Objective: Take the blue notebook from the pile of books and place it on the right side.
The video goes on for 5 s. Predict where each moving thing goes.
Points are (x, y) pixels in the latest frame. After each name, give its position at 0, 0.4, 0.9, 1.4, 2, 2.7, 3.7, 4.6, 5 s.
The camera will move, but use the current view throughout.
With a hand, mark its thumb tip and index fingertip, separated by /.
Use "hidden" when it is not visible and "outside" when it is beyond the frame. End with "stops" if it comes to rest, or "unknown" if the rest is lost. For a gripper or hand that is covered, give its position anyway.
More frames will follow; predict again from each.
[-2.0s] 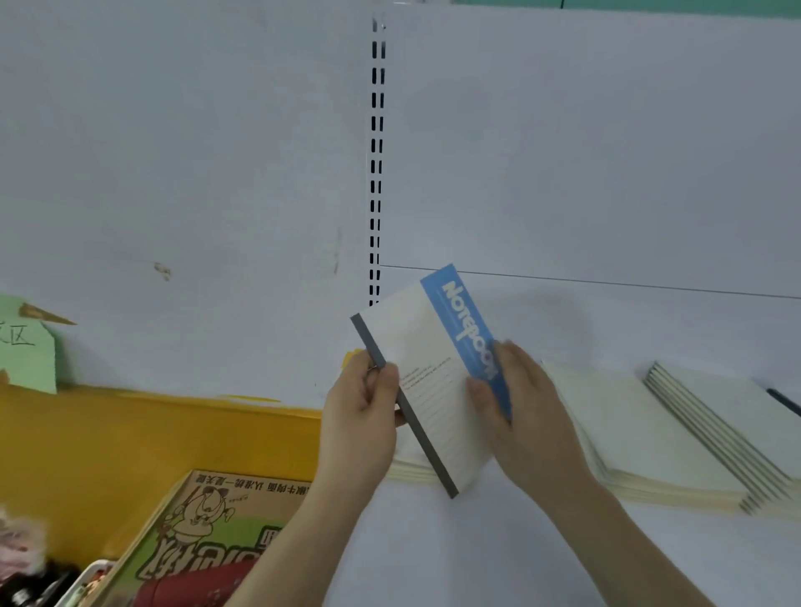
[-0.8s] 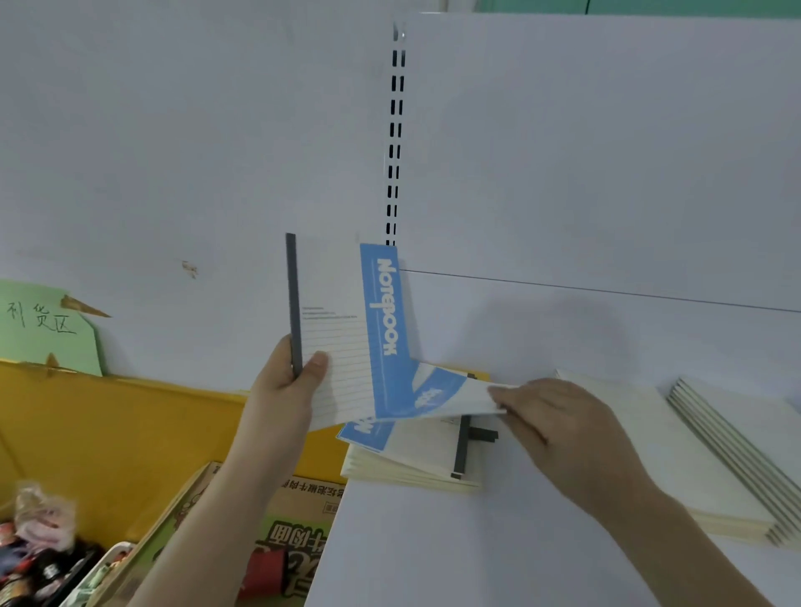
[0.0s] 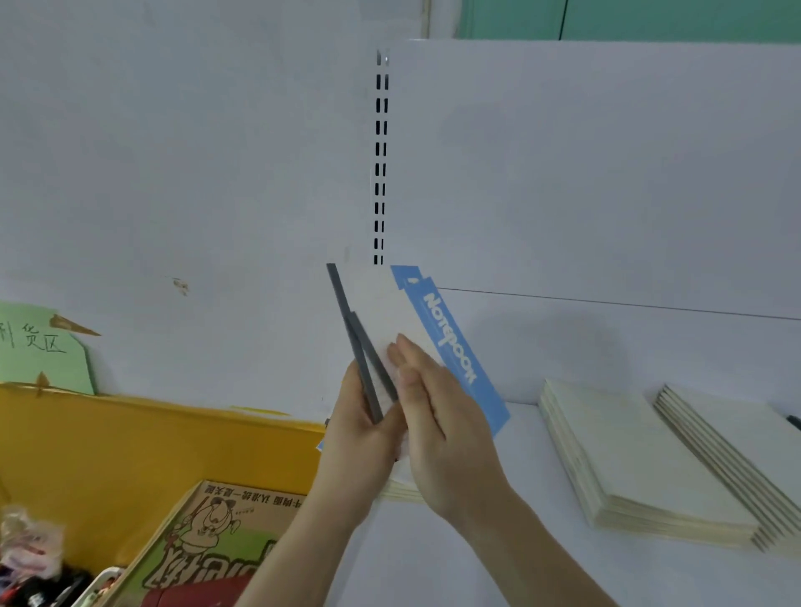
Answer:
blue and white notebook: (382, 319) (393, 315) (408, 364) (330, 363) (313, 343) hidden hidden hidden hidden
blue and white notebook: (428, 369) (433, 396) (429, 373) (347, 365) (329, 346) (394, 310) hidden hidden hidden
blue and white notebook: hidden hidden hidden (418, 432) (500, 384) (433, 400) (318, 365) (289, 343) (373, 314)
blue and white notebook: hidden hidden hidden hidden (403, 436) hidden (409, 444) (514, 405) (417, 374)
left hand: (413, 384)/(407, 360) (374, 362)/(387, 372) (385, 390)/(395, 379) (305, 382)/(319, 386) (298, 367)/(312, 354) (405, 389)/(399, 370) (301, 384)/(301, 362) (285, 361)/(281, 341) (380, 384)/(389, 370)
right hand: (406, 372)/(389, 338) (475, 377)/(476, 401) (479, 352)/(469, 379) (454, 462)/(433, 454) (520, 361)/(520, 374) (413, 388)/(399, 338) (464, 455)/(430, 401) (526, 369)/(535, 391) (380, 366)/(366, 341)

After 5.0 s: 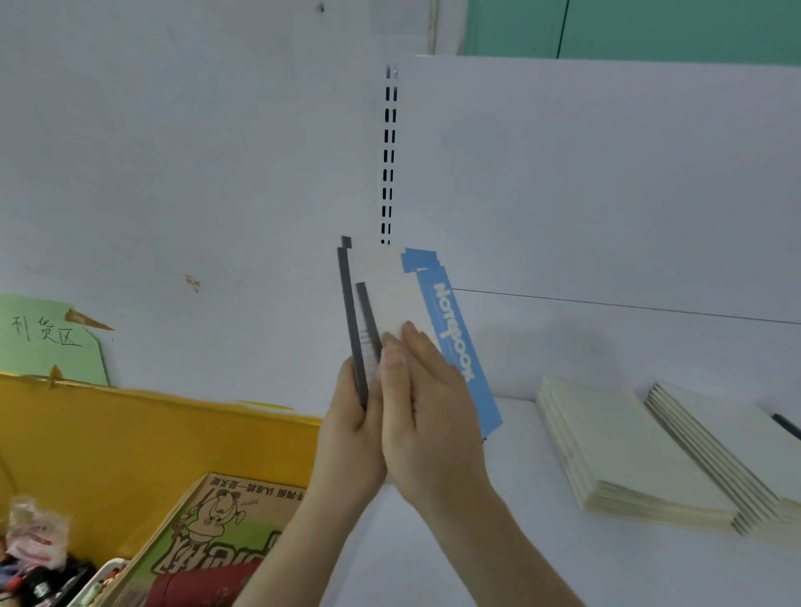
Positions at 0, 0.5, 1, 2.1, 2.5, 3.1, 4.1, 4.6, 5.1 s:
blue and white notebook: (423, 363) (437, 386) (477, 435) (708, 464) outside outside outside outside outside
left hand: (389, 372)/(397, 359) (385, 374)/(395, 371) (437, 432)/(428, 416) (623, 450)/(618, 464) outside outside outside outside outside
right hand: (391, 353)/(377, 332) (473, 370)/(475, 355) (495, 447)/(503, 424) (787, 591)/(784, 546) outside outside outside outside outside

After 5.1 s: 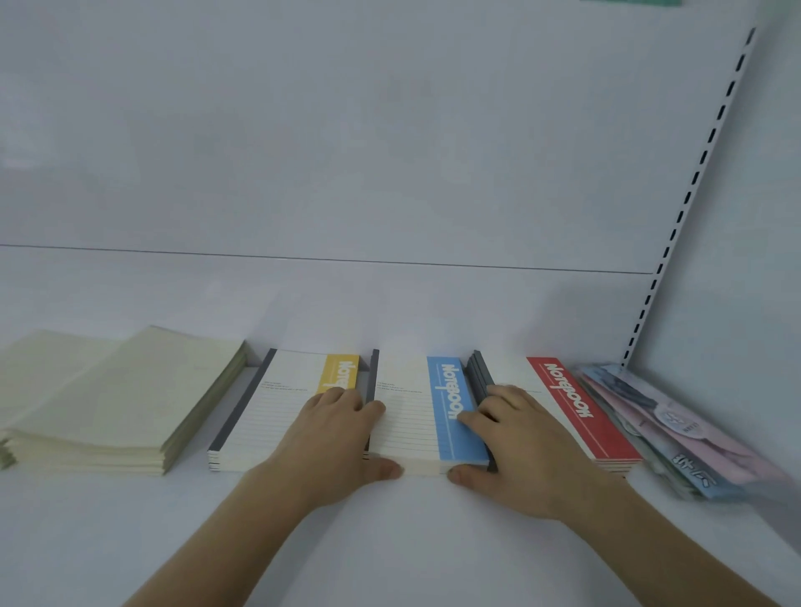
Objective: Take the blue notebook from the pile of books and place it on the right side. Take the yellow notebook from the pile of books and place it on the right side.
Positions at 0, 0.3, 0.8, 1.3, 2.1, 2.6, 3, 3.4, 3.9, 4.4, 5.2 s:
left hand: (404, 459)/(383, 407) (408, 450)/(379, 387) (183, 486)/(178, 449) outside outside outside outside outside outside outside outside
right hand: (449, 469)/(460, 415) (452, 454)/(461, 412) (246, 500)/(289, 445) outside outside outside outside outside outside outside outside

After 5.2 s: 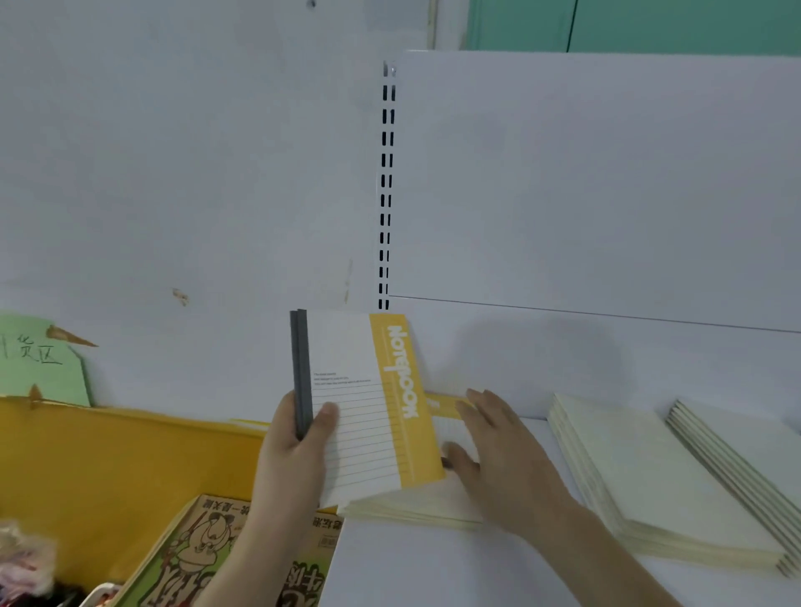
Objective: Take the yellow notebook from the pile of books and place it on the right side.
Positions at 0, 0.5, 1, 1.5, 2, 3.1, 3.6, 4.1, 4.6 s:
yellow and white notebook: (369, 403) (350, 409) (379, 406) hidden hidden hidden hidden hidden hidden
yellow and white notebook: (448, 426) (444, 413) (433, 381) (440, 402) (480, 433) (633, 496) outside outside outside
left hand: (333, 398)/(341, 383) (314, 402)/(319, 386) (363, 395)/(372, 386) (398, 399)/(402, 386) (415, 444)/(427, 435) (573, 554)/(538, 488) outside outside outside
right hand: (445, 435)/(454, 397) (455, 418)/(473, 436) (432, 408)/(436, 437) (491, 406)/(509, 372) (525, 466)/(527, 453) outside outside outside outside

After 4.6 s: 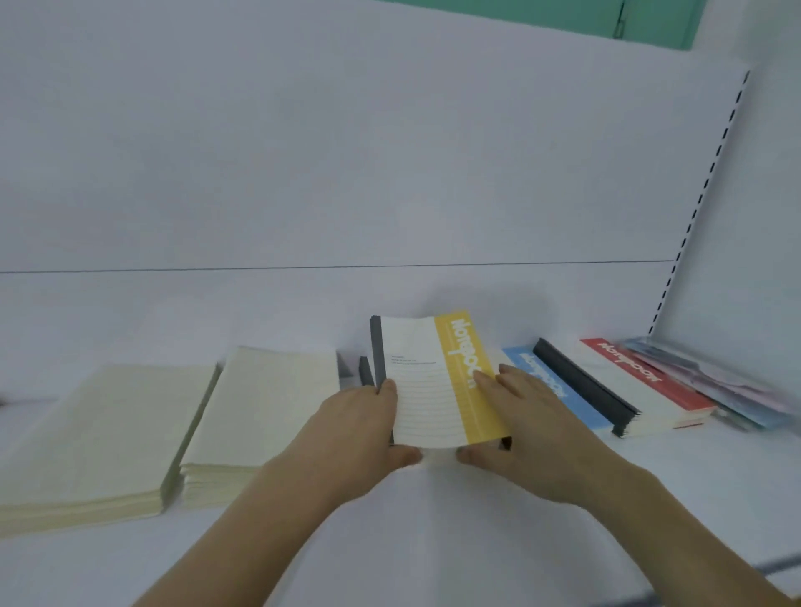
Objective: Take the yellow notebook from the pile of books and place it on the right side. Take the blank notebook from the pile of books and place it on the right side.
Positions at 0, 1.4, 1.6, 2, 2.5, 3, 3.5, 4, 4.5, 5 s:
yellow and white notebook: (436, 380) (425, 401) stops
left hand: (423, 445)/(395, 400) (412, 456)/(389, 424) (414, 458)/(385, 428) (411, 454)/(386, 426) (431, 419)/(392, 398) (197, 517)/(163, 480) outside outside outside outside
right hand: (454, 443)/(476, 360) (461, 459)/(448, 395) (474, 459)/(448, 389) (462, 460)/(448, 392) (468, 429)/(449, 379) (263, 504)/(281, 406) outside outside outside outside

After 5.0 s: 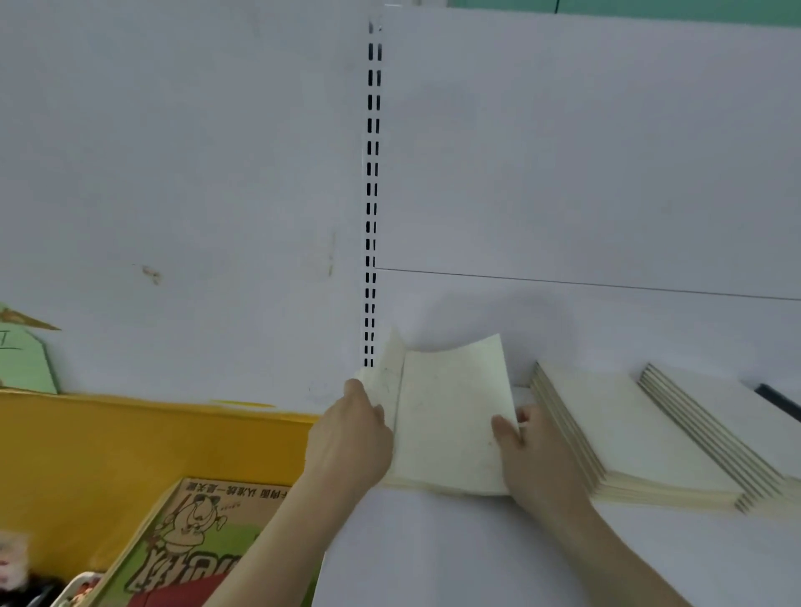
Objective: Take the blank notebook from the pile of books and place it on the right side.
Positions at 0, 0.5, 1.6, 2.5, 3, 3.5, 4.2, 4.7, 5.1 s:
cream notebook with faint markings: (453, 419) (465, 383) (627, 416) (640, 423) stops
cream notebook: (382, 394) (393, 365) hidden hidden hidden hidden hidden hidden hidden
cream notebook with blue constellations: hidden hidden (415, 427) (415, 427) (415, 427) (415, 427) (431, 391) (496, 367) (467, 387)
cream notebook: hidden hidden hidden hidden hidden hidden hidden (402, 433) (379, 383)
left hand: (377, 398)/(367, 404) (422, 392)/(396, 373) (589, 412)/(582, 436) (666, 481)/(581, 385) (596, 427)/(545, 390) (399, 439)/(358, 440) (373, 388)/(374, 399) (382, 424)/(349, 439) (360, 385)/(363, 391)
right hand: (501, 414)/(508, 416) (519, 392)/(527, 393) (683, 421)/(678, 378) (693, 494)/(669, 429) (650, 448)/(624, 410) (468, 450)/(468, 425) (458, 425)/(489, 394) (537, 387)/(535, 383) (505, 403)/(501, 395)

